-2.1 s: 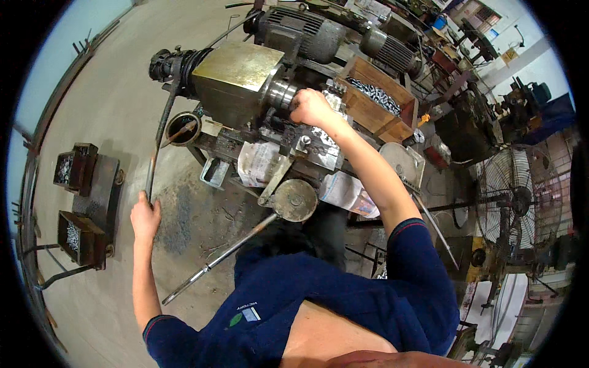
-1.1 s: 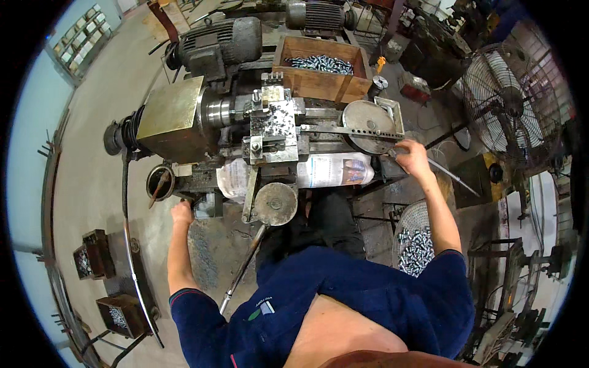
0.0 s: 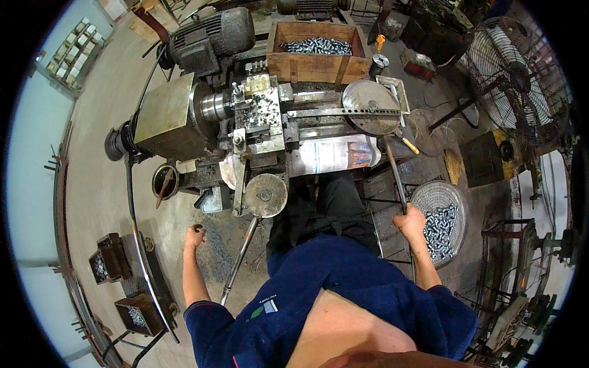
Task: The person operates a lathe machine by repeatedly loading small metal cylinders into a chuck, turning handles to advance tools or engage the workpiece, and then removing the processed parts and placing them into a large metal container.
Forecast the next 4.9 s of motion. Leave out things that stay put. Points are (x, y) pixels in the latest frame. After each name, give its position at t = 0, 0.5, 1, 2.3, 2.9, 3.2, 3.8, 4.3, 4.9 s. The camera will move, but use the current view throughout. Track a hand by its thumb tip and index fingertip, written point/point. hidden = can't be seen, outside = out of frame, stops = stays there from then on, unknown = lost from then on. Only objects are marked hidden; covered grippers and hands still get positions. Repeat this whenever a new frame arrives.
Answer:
long curved steel clamping lever: (134, 228) (134, 228) (134, 228) (150, 233) (144, 220) (141, 227) (139, 223) (140, 225) (149, 233)
straight steel feed lever: (399, 182) (421, 160) (442, 151) stops
small metal cylinder: (226, 108) (226, 108) (226, 108) (242, 97) (350, 105) (435, 182) hidden hidden hidden
small metal cylinder: hidden hidden hidden hidden hidden hidden hidden (416, 209) (243, 179)
left hand: (203, 230)/(201, 227) (195, 210)/(188, 202) (210, 205)/(201, 204) (163, 242)/(162, 247) (156, 228)/(157, 231) (149, 229)/(154, 234) (148, 227)/(152, 229) (154, 230)/(145, 228) (242, 183)/(244, 179)
right hand: (399, 216)/(407, 213) (433, 179)/(439, 177) (441, 153)/(445, 148) (248, 101)/(249, 97) (358, 116)/(350, 101) (434, 184)/(435, 179) (409, 221)/(412, 218) (409, 212)/(414, 210) (271, 213)/(270, 202)

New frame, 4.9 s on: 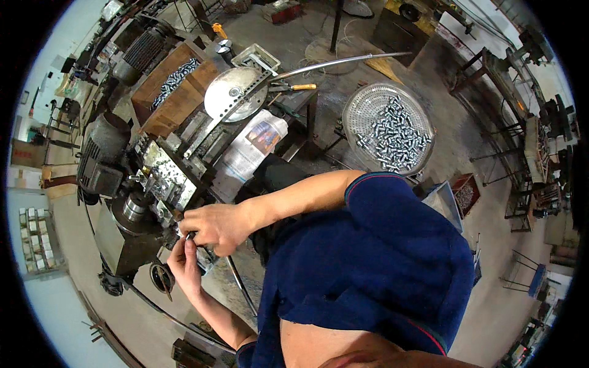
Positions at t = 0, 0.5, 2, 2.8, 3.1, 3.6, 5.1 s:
long curved steel clamping lever: (175, 320) (175, 320) (188, 320) (172, 330) stops
straight steel feed lever: (344, 61) (344, 61) (344, 61) (344, 61) (339, 62) (330, 84) (329, 70)
short black control handle: hidden hidden hidden (203, 263) (192, 270) (201, 268) (203, 264)
small metal cylinder: (190, 236) (197, 235) (145, 192) (143, 197) stops
left hand: (187, 242)/(189, 237) (198, 237)/(206, 241) (208, 326)/(203, 327) (209, 266)/(202, 269) (204, 275)/(199, 273) (228, 299)/(225, 297) (205, 260)/(204, 269)
right hand: (219, 247)/(211, 240) (221, 239)/(208, 238) (156, 195)/(153, 191) (209, 136)/(197, 132) (293, 87)/(287, 77) (352, 94)/(354, 87) (336, 101)/(332, 80)

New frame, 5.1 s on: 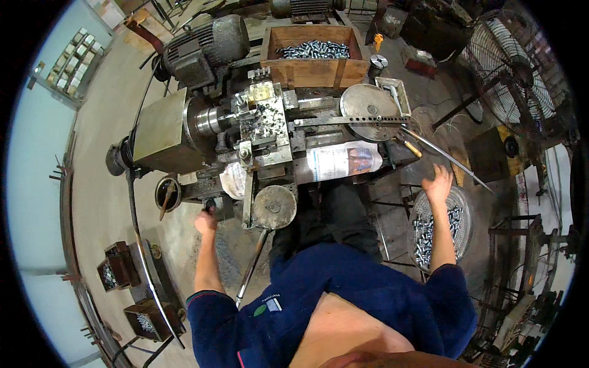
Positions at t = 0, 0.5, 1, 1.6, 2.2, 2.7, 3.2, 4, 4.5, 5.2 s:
long curved steel clamping lever: (138, 239) (138, 239) (147, 242) (154, 237) (158, 249) (156, 240) (153, 230) (151, 230) (175, 236) (175, 236)
small metal cylinder: (227, 118) (227, 118) (223, 117) (236, 114) (235, 114) (282, 89) (363, 123) hidden hidden hidden
small metal cylinder: hidden hidden hidden hidden hidden hidden hidden hidden (386, 177) (248, 187)
left hand: (216, 206)/(208, 212) (213, 214)/(207, 211) (154, 250)/(149, 257) (170, 251)/(168, 258) (172, 251)/(168, 256) (171, 251)/(163, 253) (163, 234)/(163, 235) (158, 231)/(158, 233) (170, 215)/(166, 204) (250, 188)/(256, 194)
right hand: (429, 180)/(437, 163) (355, 129)/(352, 110) (238, 132)/(235, 123) (240, 122)/(241, 113) (239, 118)/(238, 111) (290, 103)/(288, 94) (366, 133)/(361, 115) (421, 221)/(424, 220) (387, 193)/(388, 187) (272, 219)/(275, 209)

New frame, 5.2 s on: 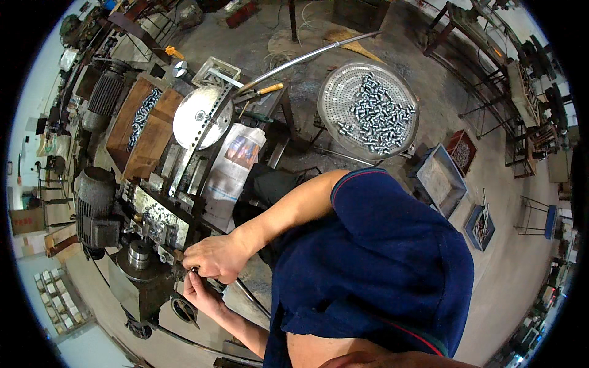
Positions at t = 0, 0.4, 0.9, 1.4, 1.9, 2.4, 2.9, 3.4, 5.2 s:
long curved steel clamping lever: (193, 343) (193, 343) (200, 349) (208, 346) (211, 345) (207, 359) (203, 355) stops
straight steel feed lever: (310, 55) (310, 55) (310, 55) (310, 55) (310, 55) (310, 55) (310, 55) (307, 57) (287, 60)
metal lathe tool carriage: (161, 219) (161, 219) (161, 219) (161, 219) (161, 219) (161, 219) (161, 219) (171, 208) (132, 260)
small metal cylinder: (193, 270) (188, 270) (172, 257) (142, 239) (143, 239) (142, 236) (141, 244) stops
left hand: (190, 274)/(199, 270) (193, 275)/(200, 276) (207, 340)/(198, 340) (234, 340)/(237, 342) (236, 341)/(237, 345) outside (222, 284)/(216, 287) (231, 301)/(225, 302) (228, 288)/(225, 291)
right hand: (217, 278)/(212, 271) (213, 278)/(211, 270) (190, 253)/(181, 254) (154, 237)/(149, 232) (152, 239)/(147, 234) (155, 237)/(150, 232) (214, 141)/(203, 136) (310, 63)/(308, 54) (271, 83)/(260, 66)

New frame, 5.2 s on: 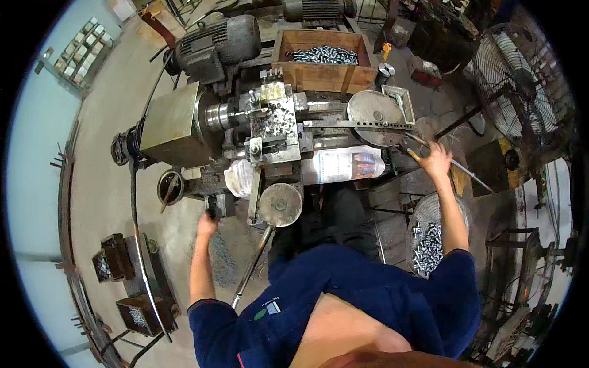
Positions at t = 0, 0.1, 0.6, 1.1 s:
long curved steel clamping lever: (136, 230) (136, 230) (146, 230) (158, 227)
left hand: (216, 216)/(210, 214) (205, 216)/(202, 212) (157, 244)/(150, 251) (172, 245)/(167, 248)
right hand: (425, 157)/(431, 140) (388, 134)/(387, 116) (241, 133)/(240, 121) (249, 121)/(251, 113)

